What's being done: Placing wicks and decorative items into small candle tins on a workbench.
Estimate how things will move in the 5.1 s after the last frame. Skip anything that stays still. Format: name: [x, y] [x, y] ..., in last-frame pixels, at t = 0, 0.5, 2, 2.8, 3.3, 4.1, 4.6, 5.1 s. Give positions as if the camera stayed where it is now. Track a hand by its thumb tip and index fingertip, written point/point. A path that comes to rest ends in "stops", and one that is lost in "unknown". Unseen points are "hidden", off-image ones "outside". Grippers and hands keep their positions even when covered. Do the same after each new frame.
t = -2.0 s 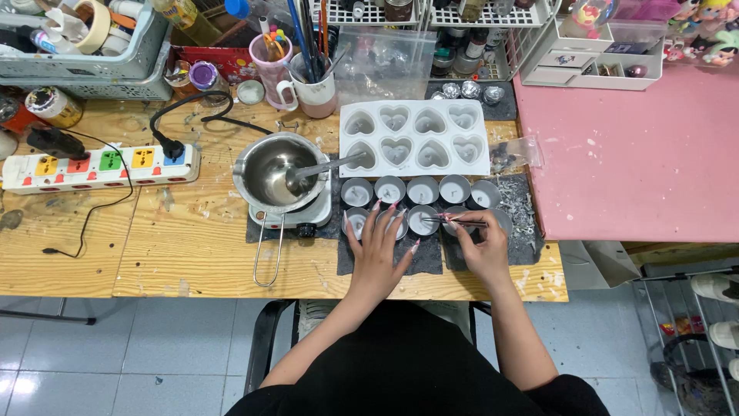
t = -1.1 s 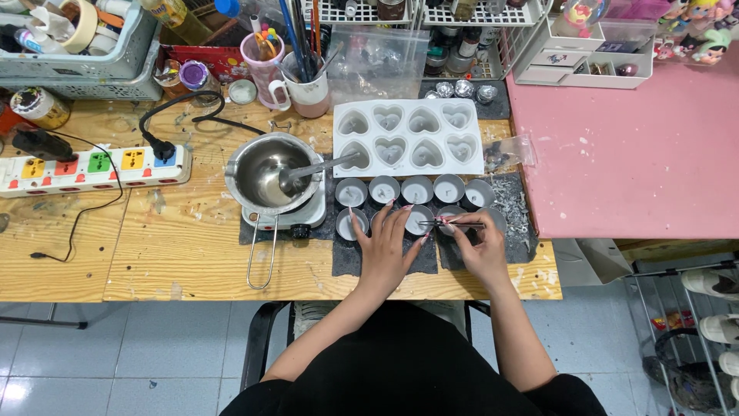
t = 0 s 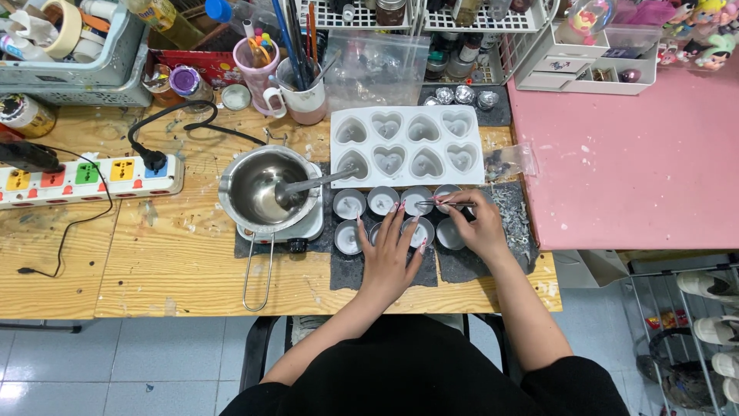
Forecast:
metal tweezers: [445, 203] [453, 199] [564, 233] [566, 218] [590, 252] [573, 249] [575, 249] [624, 244]
left hand: [420, 250]/[413, 220] [420, 250]/[414, 222] [468, 260]/[456, 219] [485, 254]/[474, 214] [485, 255]/[479, 219] [484, 255]/[480, 219] [483, 255]/[479, 219] [487, 254]/[475, 212]
right hand: [449, 209]/[454, 200] [452, 202]/[462, 192] [527, 234]/[539, 226] [518, 215]/[530, 210] [536, 253]/[544, 243] [523, 248]/[533, 240] [522, 247]/[532, 240] [561, 237]/[574, 233]

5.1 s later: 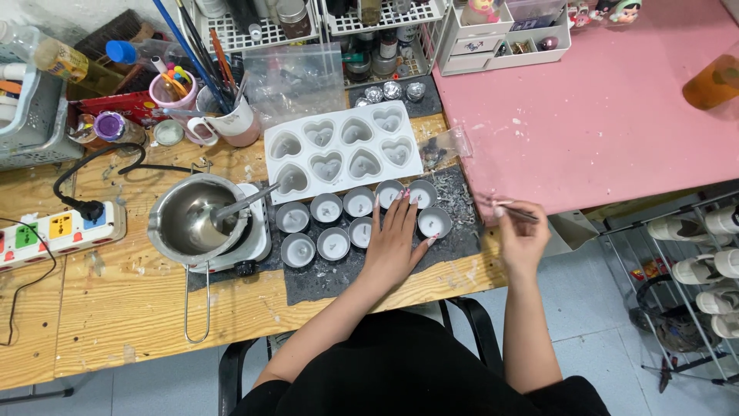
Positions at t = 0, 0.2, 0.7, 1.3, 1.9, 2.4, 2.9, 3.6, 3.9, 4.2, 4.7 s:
metal tweezers: [508, 208] [506, 190] [477, 188] stops
small clear zip bag of decorations: [445, 147] [445, 147] [445, 147] [446, 143] [381, 189] [377, 201] [377, 205] [375, 204] [373, 204] [375, 206] [374, 197]
left hand: [431, 241]/[412, 202] [431, 240]/[416, 201] [421, 225]/[418, 202] [413, 222]/[411, 190] [402, 206]/[370, 156] [396, 220]/[378, 161] [395, 222]/[371, 163] [393, 226]/[374, 168] [393, 227]/[373, 167] [394, 229]/[377, 169] [392, 221]/[369, 160]
right hand: [499, 210]/[509, 205] [499, 194]/[507, 191] [488, 172]/[503, 156] [466, 131]/[470, 131] [397, 178]/[402, 184] [391, 200]/[390, 196] [396, 194]/[385, 198] [399, 198]/[387, 197] [404, 194]/[389, 201] [404, 199]/[393, 203] [391, 196]/[391, 196]

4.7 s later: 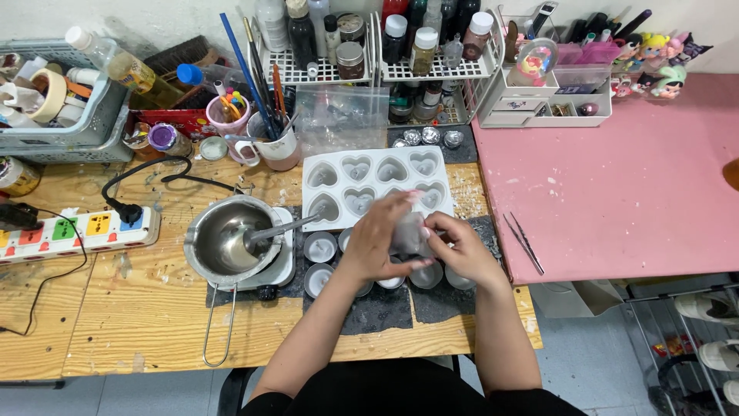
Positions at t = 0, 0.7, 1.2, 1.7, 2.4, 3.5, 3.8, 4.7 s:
small clear zip bag of decorations: [410, 235] [412, 216] [404, 205] [398, 210] [410, 209] [382, 197] stops
small black decoration: hidden hidden hidden hidden hidden [461, 184] [456, 191] [422, 242]
left hand: [427, 262]/[413, 200] [410, 227]/[398, 230] [416, 230]/[405, 232] [420, 235]/[410, 234] [383, 209]/[392, 202] [355, 199]/[367, 195] [353, 198]/[365, 197] [349, 196]/[363, 194]
right hand: [424, 235]/[423, 234] [420, 226]/[429, 221] [432, 219]/[433, 212] [419, 235]/[414, 215] [410, 226]/[414, 205] [472, 185]/[471, 181] [466, 191]/[467, 189] [430, 242]/[434, 238]

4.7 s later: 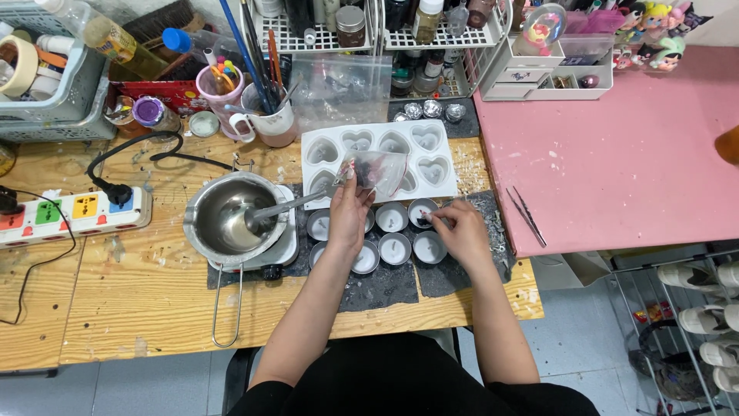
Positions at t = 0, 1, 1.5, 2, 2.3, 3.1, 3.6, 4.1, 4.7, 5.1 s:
right hand: [431, 219]/[434, 216] [429, 228]/[433, 220] [440, 221]/[445, 219] [444, 216]/[449, 219] [439, 215]/[442, 214] [435, 222]/[440, 222] [435, 237]/[434, 224] [431, 242]/[432, 224] [431, 240]/[432, 224] [455, 216]/[459, 199]

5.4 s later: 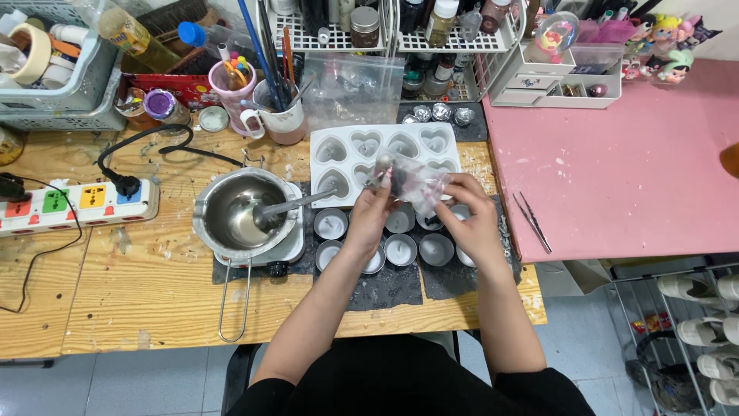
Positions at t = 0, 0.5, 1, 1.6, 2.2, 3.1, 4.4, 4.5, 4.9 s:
small clear zip bag of decorations: [413, 184] [414, 184] [392, 171] [396, 172] [397, 171] [398, 171] [423, 188] stops
small pink decoration: hidden hidden [423, 207] [404, 218] [408, 219] [407, 224] hidden hidden hidden
left hand: [385, 180]/[398, 180] [393, 186]/[394, 172] [364, 172]/[378, 176] [366, 174]/[379, 175] [367, 176]/[378, 177] [367, 174]/[379, 177] [399, 187]/[408, 187] [402, 189]/[409, 186] [407, 192]/[413, 183]
right hand: [436, 204]/[435, 186] [420, 199]/[418, 181] [430, 212]/[430, 201] [421, 227]/[416, 213] [416, 231]/[415, 221] [419, 230]/[425, 233] [436, 208]/[435, 184] [432, 208]/[434, 186] [430, 202]/[433, 187]

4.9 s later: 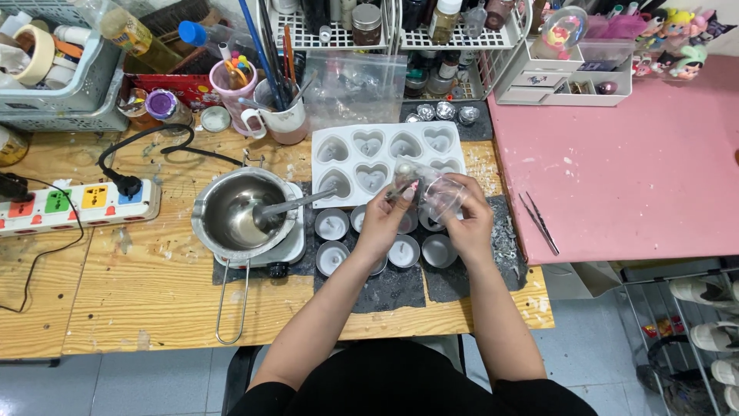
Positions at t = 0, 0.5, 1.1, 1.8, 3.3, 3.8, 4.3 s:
small clear zip bag of decorations: [432, 191] [409, 176] [411, 174] [409, 173] [424, 185] stops
small black decoration: hidden [469, 202] [438, 256] stops
left hand: [411, 193]/[416, 185] [383, 174]/[393, 170] [384, 175]/[395, 175] [381, 173]/[394, 173] [403, 191]/[412, 178] stops
right hand: [433, 204]/[437, 188] [482, 209]/[484, 203] [449, 259]/[449, 250] [452, 263]/[458, 268] [422, 206]/[423, 185] [420, 205]/[422, 191] [425, 199]/[433, 182]

